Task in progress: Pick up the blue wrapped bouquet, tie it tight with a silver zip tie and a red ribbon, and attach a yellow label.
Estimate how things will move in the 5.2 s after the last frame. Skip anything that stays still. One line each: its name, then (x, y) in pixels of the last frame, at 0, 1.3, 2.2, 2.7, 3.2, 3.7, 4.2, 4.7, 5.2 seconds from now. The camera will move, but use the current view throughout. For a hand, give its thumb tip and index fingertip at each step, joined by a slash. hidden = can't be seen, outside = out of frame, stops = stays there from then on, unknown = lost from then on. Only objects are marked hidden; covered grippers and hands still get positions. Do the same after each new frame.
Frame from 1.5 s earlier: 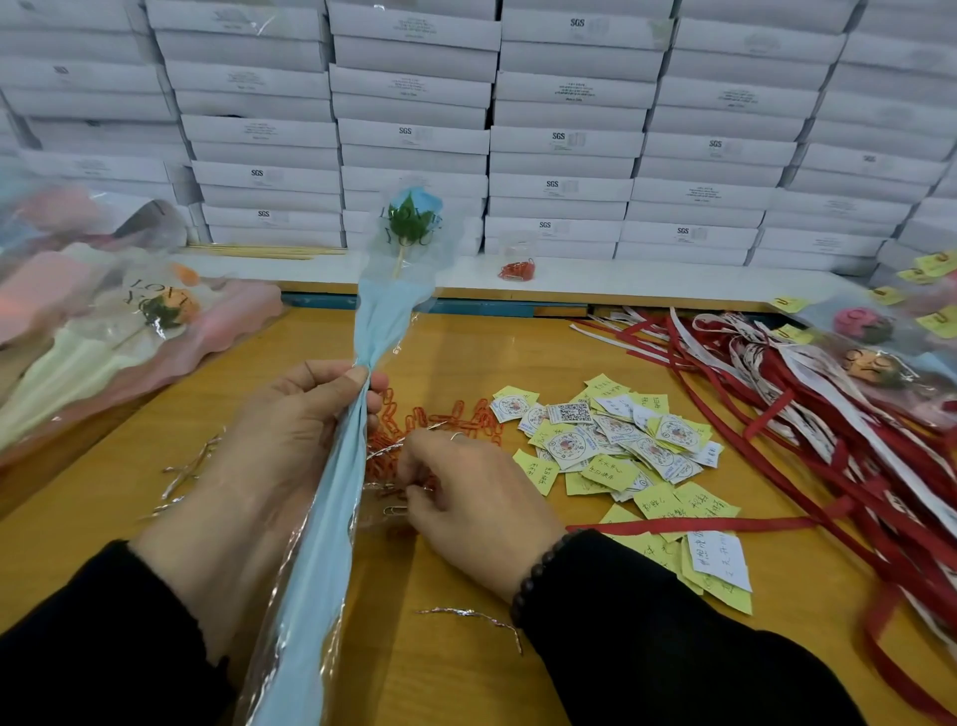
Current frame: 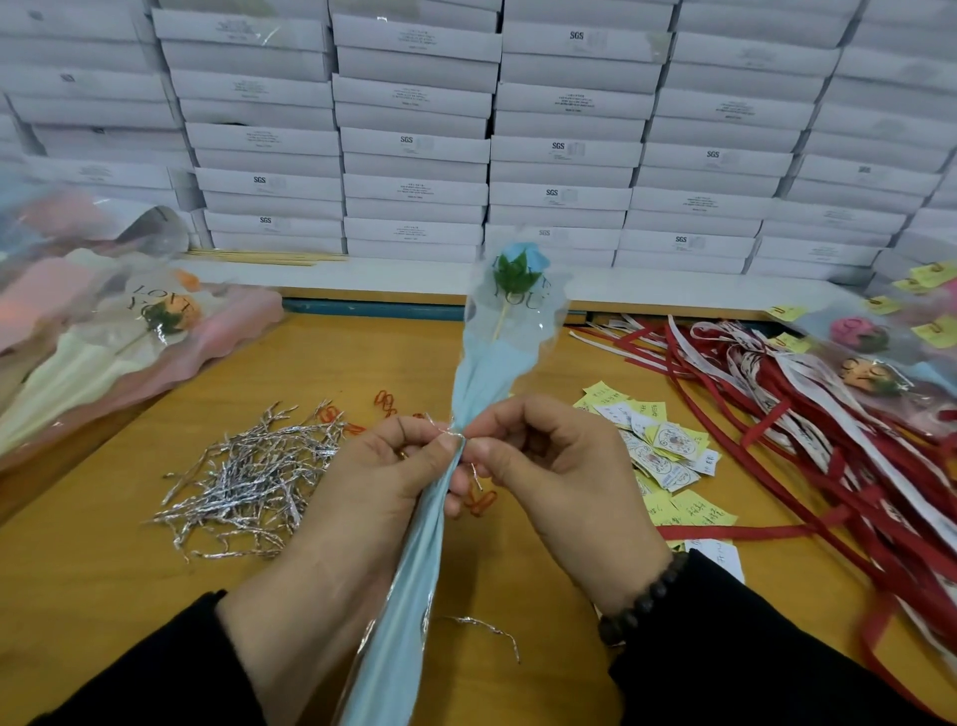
blue wrapped rose bouquet: (450, 449) (458, 451) (463, 451) (460, 453) (455, 451) (459, 451) (471, 450) (456, 447) (463, 449)
silver twist tie: (456, 437) (464, 447) (475, 447) (469, 441) (472, 444) (469, 447) (482, 449) (465, 447) (470, 451)
left hand: (467, 437)/(460, 442) (452, 431)/(477, 444) (480, 436)/(487, 438) (472, 435)/(480, 435) (465, 433)/(469, 436) (470, 438)/(474, 439) (484, 445)/(494, 443) (466, 439)/(473, 438) (476, 446)/(482, 443)
right hand: (464, 446)/(460, 446) (464, 457)/(472, 453) (473, 450)/(475, 443) (469, 445)/(469, 438) (492, 438)/(487, 425) (479, 447)/(477, 455) (473, 443)/(478, 439) (463, 453)/(464, 435) (463, 459)/(460, 473)

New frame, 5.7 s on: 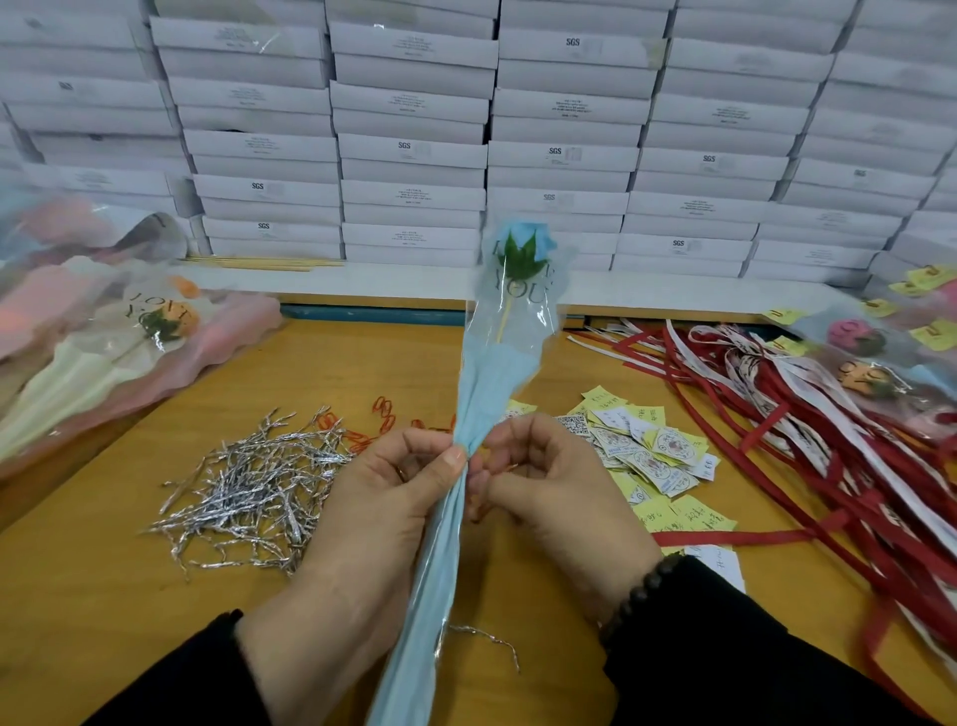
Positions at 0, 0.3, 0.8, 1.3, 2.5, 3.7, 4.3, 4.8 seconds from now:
blue wrapped rose bouquet: (461, 461) (473, 467) (483, 474) (459, 463) (456, 462) (465, 463) (481, 466) (396, 427)
silver twist tie: (467, 458) (465, 457) (464, 455) (462, 454) (460, 456) (469, 460) (486, 459) (394, 412)
red ribbon: (778, 537) (778, 537) (778, 537) (778, 537) (769, 550) (671, 407) (564, 489) (627, 449)
left hand: (473, 455)/(473, 454) (483, 462)/(487, 455) (489, 482)/(501, 488) (467, 458)/(471, 472) (469, 458)/(472, 466) (471, 453)/(487, 464) (491, 458)/(507, 463) (397, 405)/(418, 411)
right hand: (463, 483)/(472, 455) (467, 450)/(461, 459) (471, 452)/(480, 473) (595, 435)/(599, 442) (759, 552)/(739, 530) (668, 400)/(660, 405) (527, 462)/(530, 455) (708, 417)/(750, 470)

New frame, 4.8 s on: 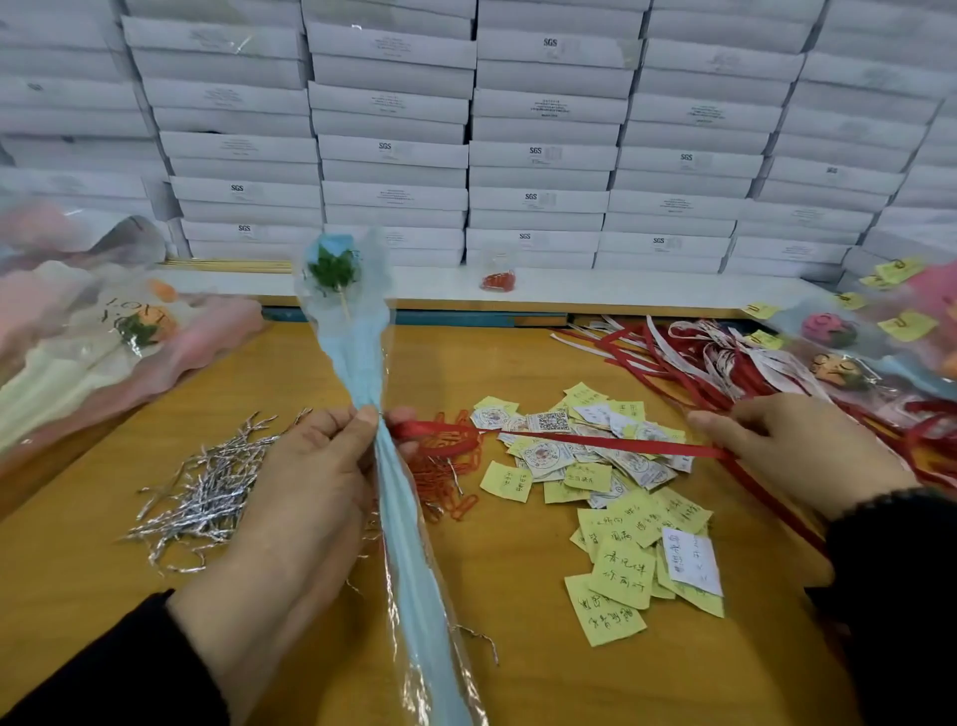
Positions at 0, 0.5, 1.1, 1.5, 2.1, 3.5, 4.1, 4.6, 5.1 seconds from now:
blue wrapped rose bouquet: (375, 427) (381, 424) (398, 433) (473, 464) (489, 469) (481, 517) (479, 529) stops
silver twist tie: (372, 412) (378, 407) (398, 418) (476, 456) (489, 457) hidden hidden hidden hidden
red ribbon: (598, 442) (498, 466) (487, 456) (478, 460) (463, 465) (463, 471) (499, 516) (466, 491) (477, 482)
left hand: (376, 405)/(397, 410) (380, 400)/(406, 409) (398, 409)/(412, 440) (477, 454)/(482, 467) (436, 420)/(441, 457) (487, 493)/(462, 508) (489, 510)/(470, 515) (494, 504)/(480, 389) (500, 513)/(494, 474)
right hand: (683, 410)/(724, 460) (506, 495)/(493, 471) (522, 452)/(530, 481) (480, 466)/(479, 492) (473, 473)/(499, 485) (459, 511)/(472, 544) (572, 405)/(578, 415) (505, 438)/(499, 432) (473, 447)/(475, 470)

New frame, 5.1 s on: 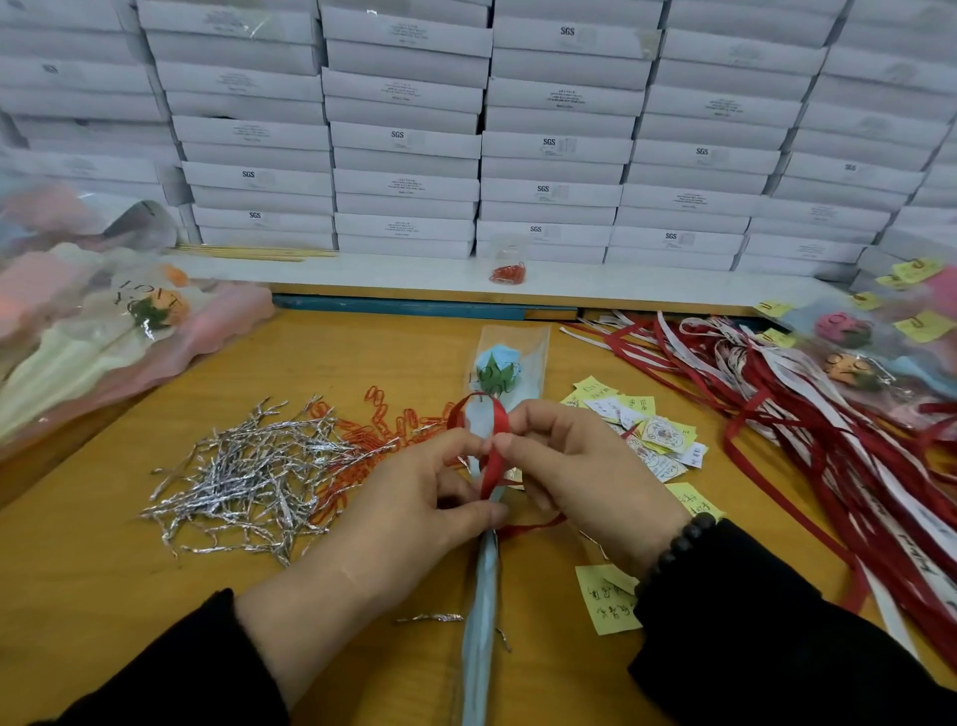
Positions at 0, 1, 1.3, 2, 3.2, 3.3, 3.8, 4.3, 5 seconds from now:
red ribbon: (493, 469) (487, 472) (488, 472) (486, 479) (501, 487) (498, 485) (516, 492) (510, 486) (488, 493)
left hand: (511, 503)/(506, 463) (482, 472)/(473, 489) (484, 475)/(476, 490) (485, 476)/(475, 493) (477, 477)/(474, 495) (477, 475)/(473, 493) (475, 472)/(469, 488) (446, 456)/(439, 477) (353, 437)/(327, 448)
right hand: (486, 437)/(488, 459) (503, 471)/(457, 390) (493, 469)/(477, 461) (504, 471)/(491, 438) (515, 495)/(527, 520) (515, 493)/(530, 508) (576, 511)/(566, 474) (559, 486)/(592, 496) (582, 522)/(621, 521)

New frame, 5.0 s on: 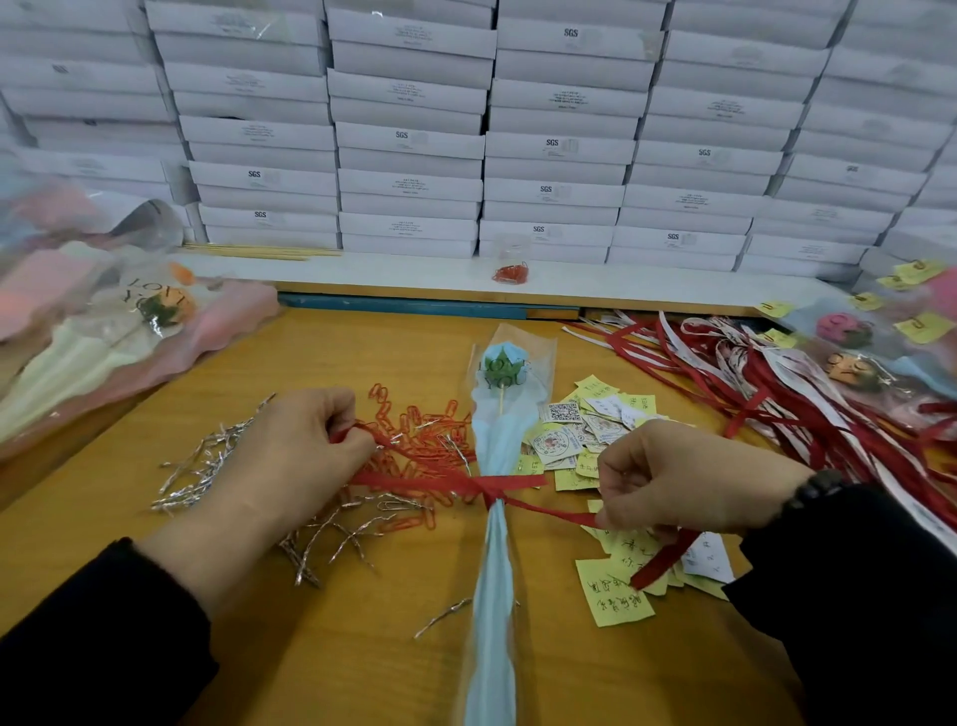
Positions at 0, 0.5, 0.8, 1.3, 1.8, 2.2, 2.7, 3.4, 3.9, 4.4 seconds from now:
blue wrapped rose bouquet: (495, 497) (512, 509) (503, 508) (497, 507) (501, 499) (512, 502) (524, 485) (479, 516) (480, 512) (483, 520)
red ribbon: (490, 488) (510, 506) (501, 505) (494, 497) (500, 492) (507, 497) (510, 479) (474, 510) (477, 500) (484, 520)
left hand: (358, 433)/(333, 443) (421, 463)/(413, 412) (502, 494)/(506, 471) (490, 487)/(485, 493) (490, 491)/(478, 506) (472, 491)/(467, 493) (451, 486)/(444, 493) (438, 425)/(453, 427) (485, 433)/(494, 500) (493, 456)/(482, 527)
right hand: (583, 518)/(621, 516) (567, 487)/(560, 475) (523, 455)/(527, 490) (477, 482)/(515, 508) (508, 485)/(520, 506) (530, 500)/(537, 499) (541, 462)/(520, 466) (492, 504)/(467, 508) (495, 512)/(489, 493) (543, 522)/(556, 559)

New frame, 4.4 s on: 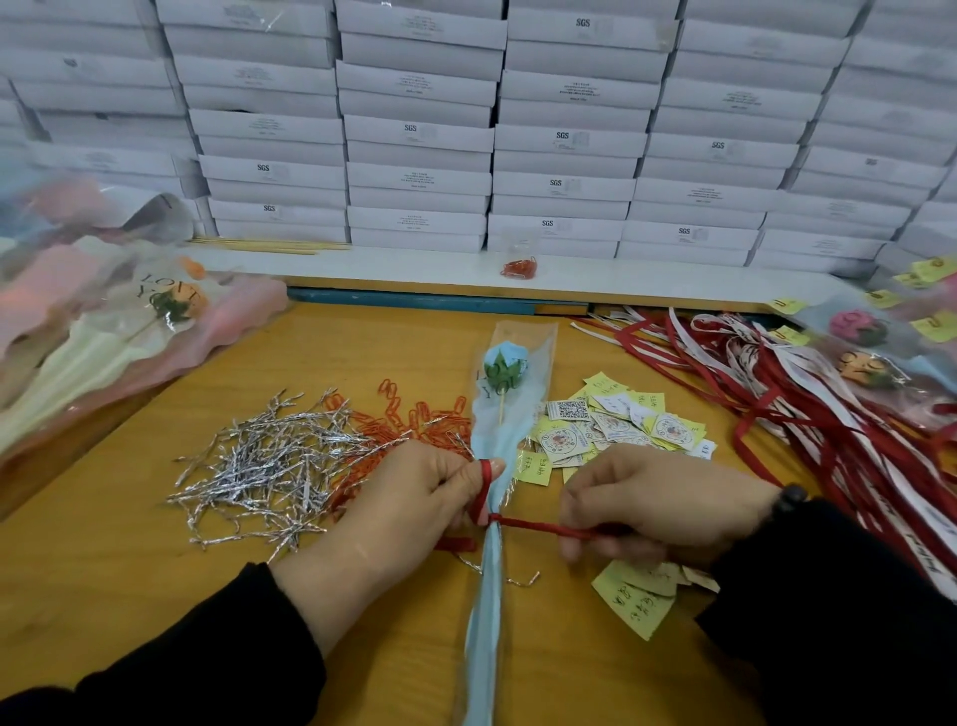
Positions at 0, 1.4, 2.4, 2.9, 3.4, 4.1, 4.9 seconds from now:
blue wrapped rose bouquet: (492, 518) (489, 514) (498, 483) (495, 483) (492, 484) (445, 486) (385, 564)
red ribbon: (493, 518) (486, 498) (493, 471) (495, 476) (493, 480) (477, 495) (386, 594)
left hand: (503, 455)/(492, 524) (494, 488)/(482, 520) (449, 465)/(445, 481) (440, 469)/(433, 488) (432, 464)/(422, 483) (482, 475)/(464, 424) (464, 491)/(479, 483)
right hand: (551, 519)/(565, 557) (488, 496)/(466, 480) (541, 470)/(546, 476) (561, 470)/(573, 474) (572, 484)/(588, 488) (528, 425)/(521, 470) (474, 418)/(484, 439)

